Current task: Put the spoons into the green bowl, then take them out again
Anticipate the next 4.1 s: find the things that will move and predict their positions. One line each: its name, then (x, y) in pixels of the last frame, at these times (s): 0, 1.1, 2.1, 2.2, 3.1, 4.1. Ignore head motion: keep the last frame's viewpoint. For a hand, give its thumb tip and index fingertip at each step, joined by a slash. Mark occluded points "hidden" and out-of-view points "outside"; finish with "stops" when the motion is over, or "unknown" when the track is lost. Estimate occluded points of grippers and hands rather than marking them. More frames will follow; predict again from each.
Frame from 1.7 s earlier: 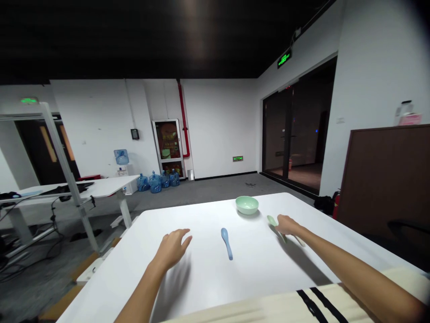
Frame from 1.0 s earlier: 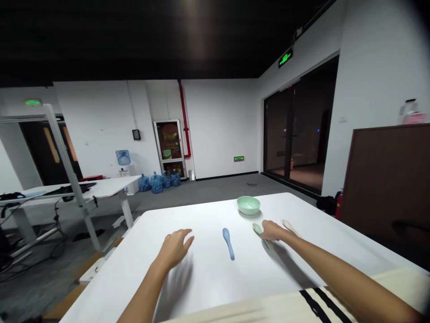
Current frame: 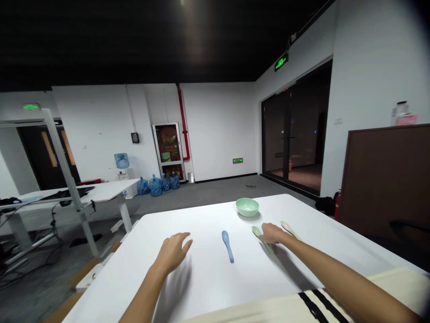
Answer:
beige spoon: (291, 231) hidden (293, 233) (293, 233) (251, 201) (244, 205)
right hand: (261, 240)/(267, 242) (263, 230)/(262, 217) (293, 236)/(295, 231) (296, 239)/(296, 233) (254, 206)/(257, 204) (248, 205)/(253, 207)

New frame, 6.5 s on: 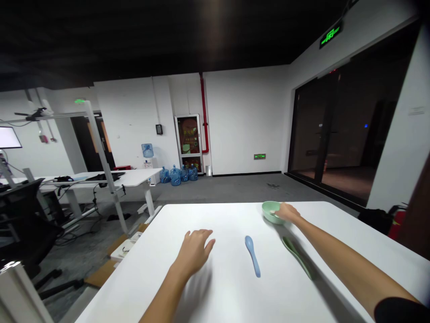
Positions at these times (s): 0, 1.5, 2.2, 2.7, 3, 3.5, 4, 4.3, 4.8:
blue spoon: (253, 255) (253, 255) (253, 255) (252, 255) (261, 238) (320, 246) (334, 255) (334, 256) (338, 258)

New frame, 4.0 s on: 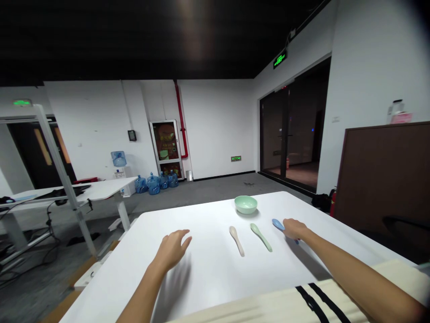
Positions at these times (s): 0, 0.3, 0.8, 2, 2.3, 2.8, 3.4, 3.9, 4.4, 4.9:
beige spoon: (236, 240) (236, 240) (236, 240) (236, 240) (236, 240) (236, 239) (245, 202) (246, 206) (246, 206) (248, 208)
right hand: (288, 234)/(288, 233) (289, 234)/(288, 233) (282, 226)/(283, 226) (258, 228)/(260, 221) (250, 225)/(253, 224) (238, 248)/(242, 247) (247, 206)/(249, 207) (244, 206)/(249, 203) (247, 204)/(251, 204) (250, 210)/(254, 208)

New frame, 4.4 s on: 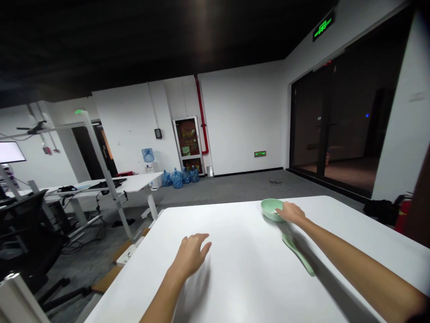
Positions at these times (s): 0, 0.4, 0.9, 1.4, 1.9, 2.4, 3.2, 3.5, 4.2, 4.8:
beige spoon: (276, 213) (281, 216) (281, 216) (281, 216) (281, 216) (276, 213) (292, 220) (299, 242) (302, 270) (305, 274)
right hand: (277, 210)/(283, 210) (284, 220)/(289, 218) (294, 247)/(293, 233) (295, 241)/(296, 233) (282, 210)/(287, 212) (274, 213)/(279, 209) (290, 224)/(296, 231) (296, 247)/(305, 257) (296, 263)/(301, 267) (295, 266)/(297, 265)

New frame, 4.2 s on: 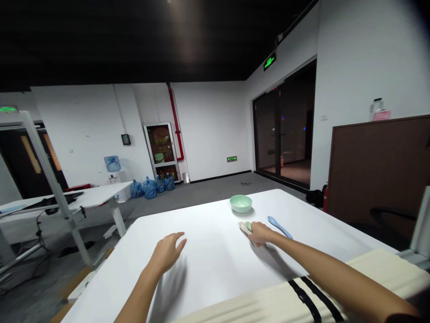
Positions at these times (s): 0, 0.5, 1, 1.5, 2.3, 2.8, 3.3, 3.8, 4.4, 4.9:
green spoon: (251, 229) (251, 229) (252, 228) (254, 227) (224, 241) stops

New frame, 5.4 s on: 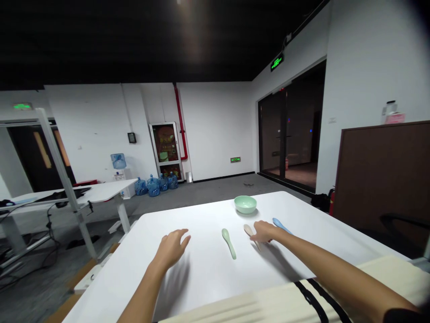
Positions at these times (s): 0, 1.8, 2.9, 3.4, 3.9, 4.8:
beige spoon: (252, 236) (246, 205) stops
right hand: (251, 237)/(259, 238) (248, 206)/(251, 203) (254, 229)/(254, 218) (255, 227)/(254, 219) (249, 205)/(252, 205) (245, 205)/(249, 203)

